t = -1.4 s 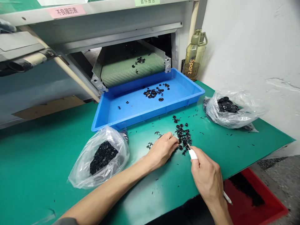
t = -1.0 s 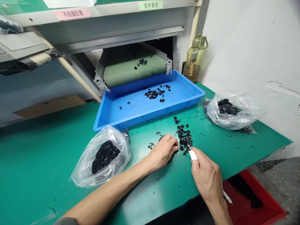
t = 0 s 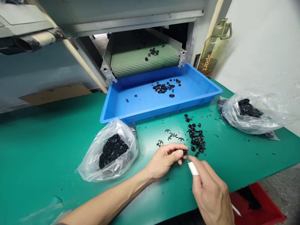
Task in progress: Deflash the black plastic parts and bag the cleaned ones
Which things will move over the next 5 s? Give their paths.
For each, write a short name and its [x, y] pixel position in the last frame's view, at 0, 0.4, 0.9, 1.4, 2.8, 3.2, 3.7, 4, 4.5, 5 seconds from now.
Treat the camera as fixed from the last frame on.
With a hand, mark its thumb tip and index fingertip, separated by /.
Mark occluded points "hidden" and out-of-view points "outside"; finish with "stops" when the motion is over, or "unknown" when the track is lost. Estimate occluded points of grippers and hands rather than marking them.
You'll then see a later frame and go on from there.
white-handled trimming knife: [212, 186] [212, 187] [213, 187] [217, 191] [214, 183] [229, 187] [230, 187] [224, 188] [218, 190] [215, 182]
small round black plastic part: [185, 153] [182, 150] [185, 153] [185, 155] [122, 148] hidden hidden hidden hidden hidden
small round black plastic part: hidden hidden hidden hidden hidden [186, 151] [193, 153] [187, 156] stops
left hand: [185, 152]/[187, 149] [185, 154]/[183, 148] [188, 160]/[184, 152] [190, 159]/[185, 153] [117, 147]/[121, 143] [172, 153]/[178, 149] [196, 157]/[192, 153] [192, 162]/[189, 155] [193, 162]/[188, 156] [190, 157]/[188, 154]
right hand: [196, 169]/[189, 157] [195, 168]/[189, 157] [196, 169]/[189, 157] [196, 171]/[189, 157] [199, 162]/[192, 154] [219, 163]/[210, 153] [216, 163]/[207, 153] [207, 171]/[197, 159] [197, 170]/[191, 159] [201, 164]/[188, 161]

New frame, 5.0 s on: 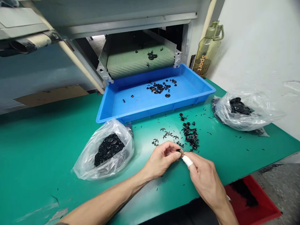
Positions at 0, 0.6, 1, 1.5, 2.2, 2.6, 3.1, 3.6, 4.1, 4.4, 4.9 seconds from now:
white-handled trimming knife: [205, 177] [217, 174] [218, 175] [218, 173] [219, 175] [213, 183] [213, 185] [211, 187] [205, 182] [207, 174] [218, 169]
small round black plastic part: hidden hidden hidden [182, 144] [181, 142] [182, 152] [184, 153] [183, 151] [181, 152] [181, 149] hidden
left hand: [182, 154]/[181, 151] [185, 141]/[182, 139] [190, 147]/[182, 140] [182, 139]/[186, 140] [184, 140]/[183, 139] [184, 152]/[183, 151] [184, 153]/[185, 150] [184, 153]/[184, 148] [184, 154]/[184, 151] [185, 149]/[184, 147] [181, 144]/[180, 140]
right hand: [193, 160]/[181, 158] [202, 154]/[195, 148] [203, 157]/[194, 148] [203, 155]/[196, 148] [204, 157]/[197, 149] [197, 164]/[191, 156] [193, 167]/[188, 156] [190, 166]/[186, 154] [192, 163]/[182, 159] [193, 159]/[186, 161] [205, 154]/[195, 143]

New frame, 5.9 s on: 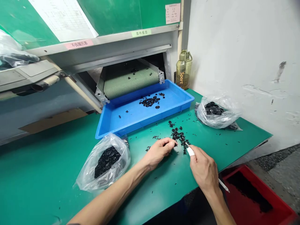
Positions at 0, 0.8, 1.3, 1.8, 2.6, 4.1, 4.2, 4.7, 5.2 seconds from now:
white-handled trimming knife: [207, 167] [193, 177] [195, 180] [193, 181] [204, 167] [200, 166] [200, 172] [189, 173] [193, 173]
small round black plastic part: [175, 144] [168, 153] [168, 154] [170, 157] hidden hidden hidden hidden hidden
small round black plastic part: hidden hidden hidden hidden hidden [164, 153] [166, 151] [170, 151] [170, 150]
left hand: [177, 141]/[177, 146] [168, 151]/[171, 152] [170, 153]/[169, 153] [173, 157]/[173, 156] [168, 150]/[170, 151] [166, 151]/[166, 153] [164, 147]/[166, 149] [170, 151]/[171, 151] [170, 150]/[172, 149]
right hand: [195, 153]/[189, 145] [178, 164]/[174, 156] [178, 165]/[176, 156] [176, 165]/[173, 158] [191, 152]/[185, 150] [190, 155]/[187, 152] [190, 158]/[187, 153] [176, 156]/[172, 150] [178, 161]/[175, 153]

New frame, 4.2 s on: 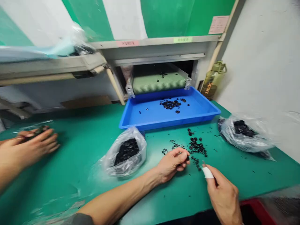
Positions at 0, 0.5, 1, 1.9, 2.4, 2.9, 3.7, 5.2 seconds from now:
white-handled trimming knife: [221, 191] [211, 188] [216, 190] [217, 188] [217, 180] [214, 178] [215, 185] [215, 184]
left hand: [189, 153]/[187, 156] [192, 159]/[191, 159] [193, 158]/[193, 157] [194, 159]/[195, 160] [186, 153]/[188, 157] [146, 146]/[147, 156] [132, 146]/[137, 144] [195, 154]/[194, 151]
right hand: [212, 173]/[206, 166] [198, 166]/[193, 158] [199, 172]/[195, 163] [202, 168]/[201, 177] [202, 167]/[201, 160] [201, 167]/[198, 161] stops

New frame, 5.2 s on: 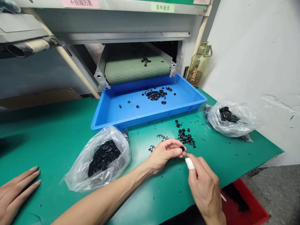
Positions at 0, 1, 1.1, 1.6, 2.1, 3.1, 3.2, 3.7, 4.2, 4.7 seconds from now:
white-handled trimming knife: [205, 178] [205, 177] [211, 174] [211, 174] [213, 177] [204, 180] [206, 183] [205, 185] [200, 184] [201, 179]
small round black plastic part: hidden hidden hidden hidden [185, 147] [180, 154] [179, 151] [180, 154] [179, 154] hidden
left hand: [183, 151]/[182, 146] [186, 153]/[184, 147] [183, 151]/[183, 147] [188, 129]/[190, 132] [187, 149]/[185, 146] [180, 155]/[181, 153] [179, 151]/[179, 151] [181, 155]/[179, 151] [183, 156]/[180, 152] [176, 145]/[173, 142]
right hand: [191, 163]/[186, 154] [194, 160]/[186, 162] [197, 159]/[189, 156] [198, 157]/[192, 152] [198, 158]/[192, 153] [189, 165]/[184, 155] [190, 166]/[185, 155] [188, 167]/[183, 155] [188, 165]/[180, 164] [191, 160]/[184, 154]

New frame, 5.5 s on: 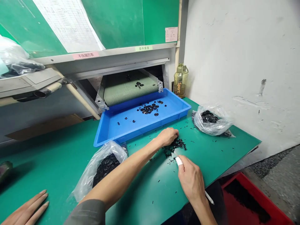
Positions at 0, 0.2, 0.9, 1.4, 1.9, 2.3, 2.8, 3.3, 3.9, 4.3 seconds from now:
white-handled trimming knife: [193, 178] [193, 178] [192, 178] [192, 177] [193, 181] [192, 177] [204, 174] [204, 174] [203, 180] [194, 180]
small round black plastic part: hidden [176, 135] [170, 154] [170, 155] [171, 157] [171, 154] hidden hidden hidden hidden
small round black plastic part: hidden hidden hidden hidden hidden hidden hidden [183, 143] [170, 156] [170, 157]
left hand: [176, 136]/[179, 138] [177, 135]/[177, 137] [170, 155]/[172, 151] [171, 156]/[173, 153] [173, 159]/[174, 156] [172, 155]/[174, 153] [182, 141]/[182, 145] [183, 147]/[184, 149] [170, 159]/[170, 154] [173, 162]/[172, 156]
right hand: [183, 161]/[177, 158] [183, 162]/[177, 156] [179, 166]/[174, 158] [178, 166]/[175, 158] [180, 165]/[174, 160] [181, 160]/[176, 163] [192, 155]/[187, 155] [193, 157]/[188, 155] [189, 163]/[184, 158] [180, 167]/[176, 161]

